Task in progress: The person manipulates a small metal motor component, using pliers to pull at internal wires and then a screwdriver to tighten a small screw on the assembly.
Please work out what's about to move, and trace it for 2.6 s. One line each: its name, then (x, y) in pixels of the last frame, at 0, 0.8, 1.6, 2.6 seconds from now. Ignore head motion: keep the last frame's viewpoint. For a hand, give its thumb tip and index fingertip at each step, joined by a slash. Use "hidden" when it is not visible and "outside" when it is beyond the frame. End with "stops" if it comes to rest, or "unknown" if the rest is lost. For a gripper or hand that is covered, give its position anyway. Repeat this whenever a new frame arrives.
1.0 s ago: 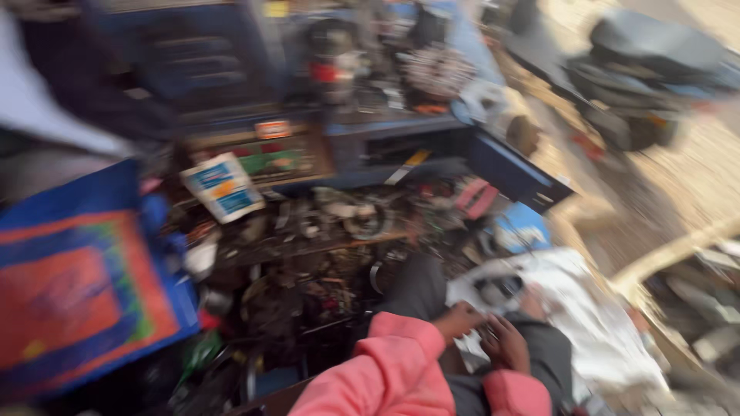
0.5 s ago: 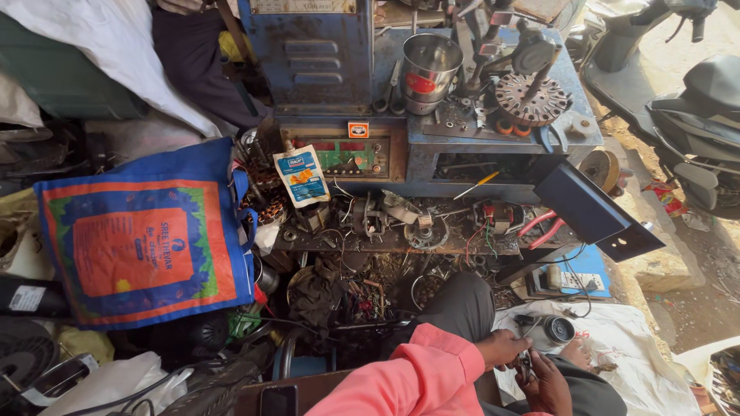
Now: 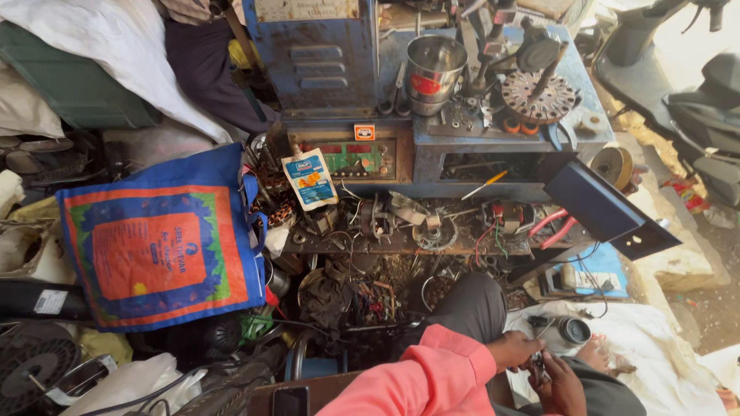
small metal motor component: (538, 366) (540, 368) (543, 367) (546, 383)
left hand: (549, 342)/(537, 358) (551, 340)/(539, 355) (552, 341)/(542, 358) (556, 380)/(559, 361)
right hand: (545, 349)/(535, 343) (548, 349)/(541, 344) (550, 349)/(542, 344) (550, 393)/(537, 370)

